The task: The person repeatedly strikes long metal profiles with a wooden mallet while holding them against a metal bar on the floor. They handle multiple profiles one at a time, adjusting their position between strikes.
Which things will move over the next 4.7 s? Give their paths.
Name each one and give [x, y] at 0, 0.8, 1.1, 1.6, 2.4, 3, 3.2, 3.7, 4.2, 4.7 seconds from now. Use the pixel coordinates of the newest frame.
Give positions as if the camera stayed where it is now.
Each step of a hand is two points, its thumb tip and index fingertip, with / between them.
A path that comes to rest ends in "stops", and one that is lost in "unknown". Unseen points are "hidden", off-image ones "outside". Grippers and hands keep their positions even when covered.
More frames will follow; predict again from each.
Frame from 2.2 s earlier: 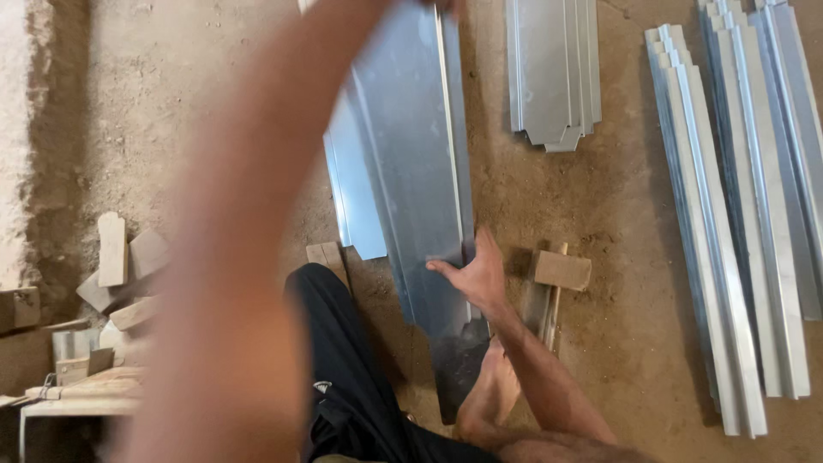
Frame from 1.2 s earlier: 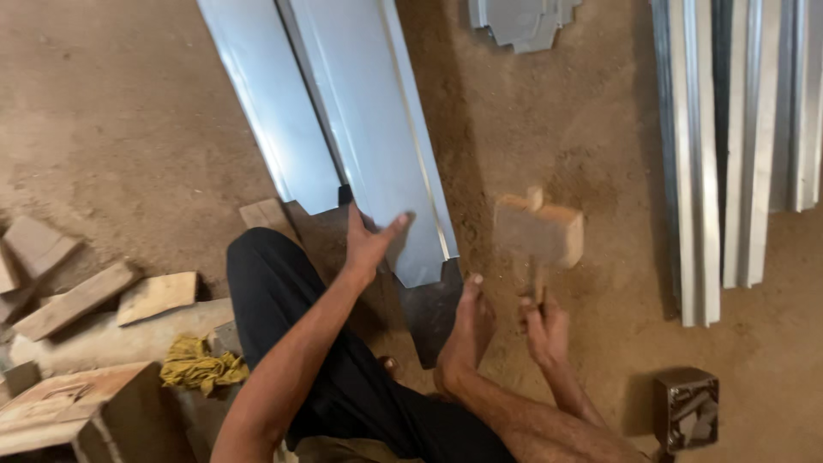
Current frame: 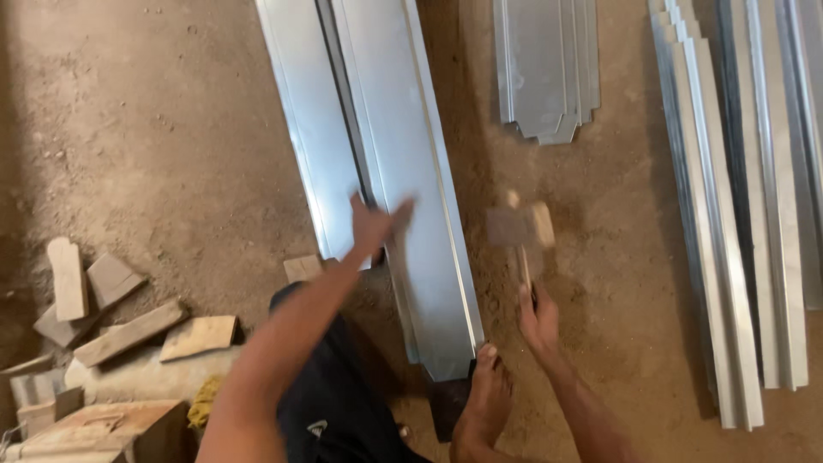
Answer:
wooden mallet: [519, 234] outside outside [477, 57] [497, 185] [590, 209] [603, 164] [502, 183] [646, 293] [632, 277]
notched sheet metal profile: [409, 174] [405, 172] [407, 170] [408, 176] [409, 187] [412, 207] [410, 206] [410, 196] [414, 207] [415, 216]
left hand: [417, 199]/[367, 181] [400, 87]/[352, 110] [401, 86]/[346, 106] [401, 84]/[347, 104] [402, 84]/[343, 98] [435, 273]/[395, 262] [433, 260]/[388, 250] [428, 231]/[384, 223] stops
right hand: [521, 283]/[518, 289] [475, 12]/[466, 32] [483, 52]/[480, 72] [505, 124]/[496, 137] [531, 240]/[524, 262] [550, 260]/[531, 264] [540, 237]/[529, 255] [532, 248]/[523, 270] [540, 288]/[533, 304] [561, 328]/[546, 348]

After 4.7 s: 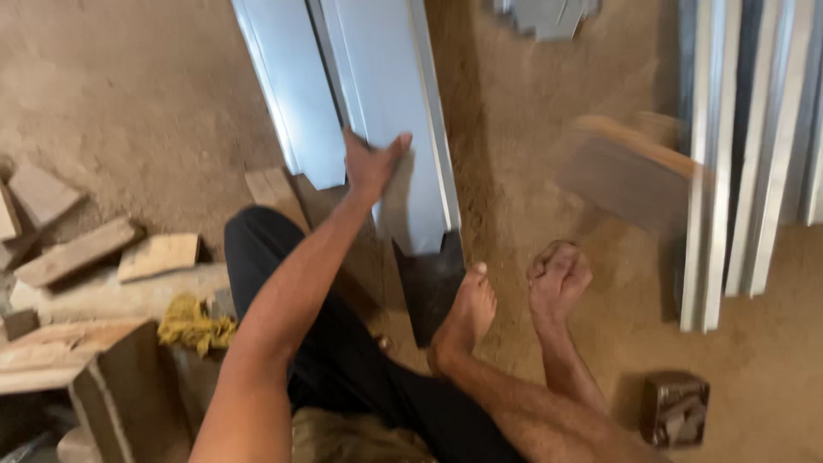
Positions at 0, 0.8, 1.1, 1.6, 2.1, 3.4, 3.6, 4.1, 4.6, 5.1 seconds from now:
wooden mallet: [628, 180] [535, 209] [523, 215] stops
notched sheet metal profile: [392, 118] [396, 112] [372, 83] [277, 11] [274, 57] stops
notched sheet metal profile: [535, 15] [535, 15] [535, 15] [535, 15] outside [376, 34] [367, 44] [396, 65] [376, 51] [390, 93]
left hand: [410, 134]/[358, 128] [410, 134]/[363, 127] [348, 118]/[349, 121] [335, 53]/[274, 32] [442, 60]/[409, 16] [365, 3]/outside [364, 13]/[316, 1] [388, 17]/[356, 3] [372, 33]/[353, 29] [395, 143]/[365, 125]
right hand: [545, 239]/[528, 259] [521, 260]/[515, 281] [530, 262]/[540, 261] [536, 194]/[545, 194] outside/[546, 3] [407, 223]/[464, 158] [408, 218]/[439, 178] [474, 203]/[492, 183] [421, 169]/[440, 144] [519, 252]/[537, 253]

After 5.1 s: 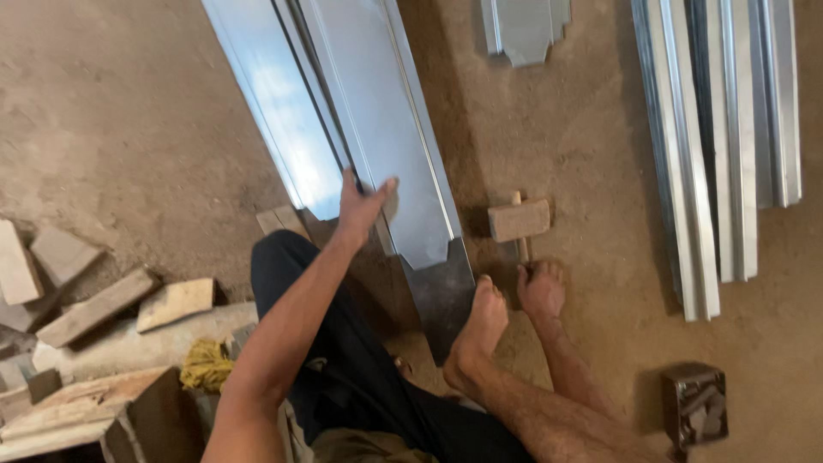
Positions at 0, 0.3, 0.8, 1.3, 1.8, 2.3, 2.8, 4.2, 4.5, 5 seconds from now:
wooden mallet: [519, 225] [539, 239] [549, 223] [528, 233] [502, 167] outside outside [607, 44] [556, 82] [526, 163]
notched sheet metal profile: [382, 129] [389, 153] [385, 146] [389, 168] [379, 124] [376, 87] [375, 88] hidden hidden hidden
left hand: [392, 173]/[362, 159] [403, 222]/[384, 222] [402, 220]/[383, 218] [416, 253]/[394, 254] [357, 86]/[321, 93] outside/[294, 9] [346, 1]/[284, 14] unknown
right hand: [519, 262]/[537, 262] [526, 297]/[540, 286] [526, 293]/[523, 303] [528, 282]/[534, 310] [513, 227]/[510, 237] outside outside [521, 151]/[505, 159] [524, 177]/[514, 197] [525, 236]/[520, 255]

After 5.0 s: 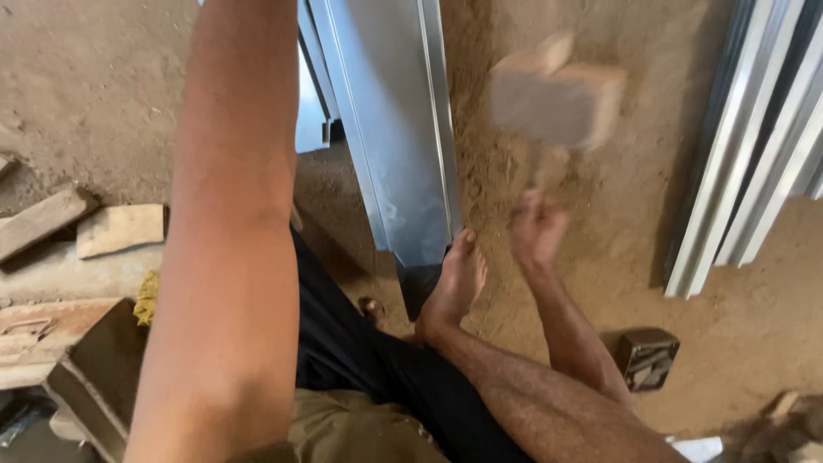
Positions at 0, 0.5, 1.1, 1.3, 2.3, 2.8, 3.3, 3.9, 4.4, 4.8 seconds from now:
wooden mallet: [556, 108] [572, 164] [624, 135] [546, 152] [546, 206] [555, 224] [555, 224] [547, 215] [623, 314] [545, 206]
notched sheet metal profile: hidden [403, 145] [398, 161] [397, 162] [397, 163] outside stops
notched sheet metal profile: outside outside outside outside outside outside [371, 23] [388, 59] [387, 98] [388, 81]
right hand: [531, 196]/[520, 216] [545, 231]/[530, 234] [550, 199]/[530, 202] [522, 234]/[514, 254] [524, 259]/[531, 261] [431, 107]/[502, 37] [403, 151]/[465, 103] [521, 239]/[553, 237] [536, 301]/[531, 293] [515, 261]/[517, 268]

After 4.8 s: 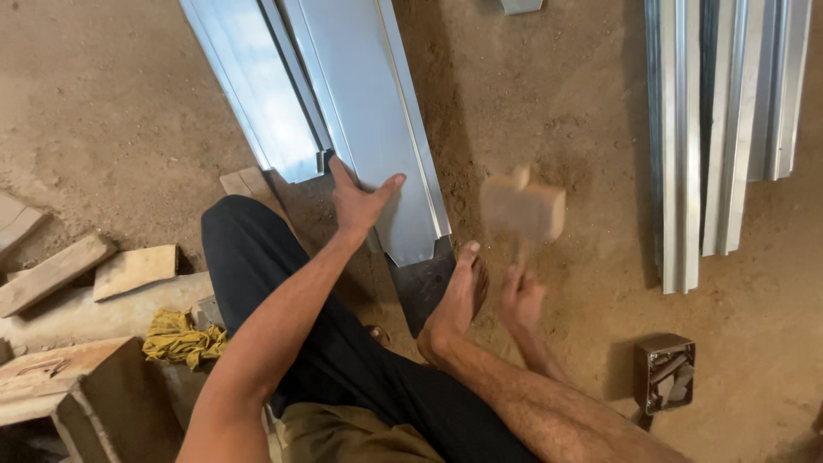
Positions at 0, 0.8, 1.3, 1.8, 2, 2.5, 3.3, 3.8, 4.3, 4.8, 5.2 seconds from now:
wooden mallet: [523, 215] outside outside outside outside outside [540, 95] [554, 117] [617, 155] [539, 189] [642, 250]
notched sheet metal profile: [370, 126] [355, 65] [353, 69] [358, 82] [361, 86] [365, 100] [375, 120] [376, 140] [380, 163] [386, 172] [386, 186]
left hand: [400, 178]/[351, 161] outside outside outside outside outside outside [403, 192]/[355, 178] [399, 187]/[347, 174] [400, 188]/[344, 170] [400, 187]/[342, 168]
right hand: [506, 272]/[510, 280] outside outside outside outside [481, 74]/[468, 92] [508, 179]/[501, 204] [506, 184]/[499, 186] [526, 228]/[509, 244] [516, 265]/[512, 268] [467, 270]/[466, 292]

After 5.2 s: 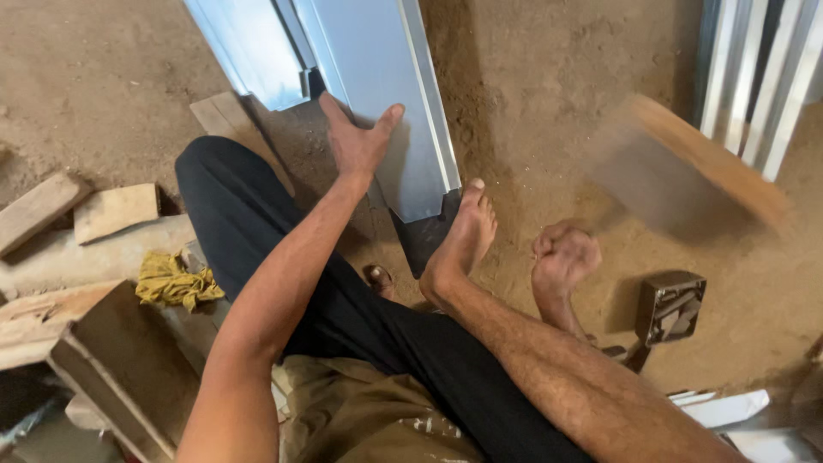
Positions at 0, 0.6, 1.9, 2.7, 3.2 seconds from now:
wooden mallet: [682, 177] [534, 166] [536, 156] stops
notched sheet metal profile: [382, 105] [322, 13] outside stops
left hand: [398, 107]/[330, 85] [333, 81]/[327, 85] outside outside outside
right hand: [473, 204]/[472, 227] [520, 214]/[531, 208] outside [413, 176]/[459, 116] [420, 150]/[431, 121]

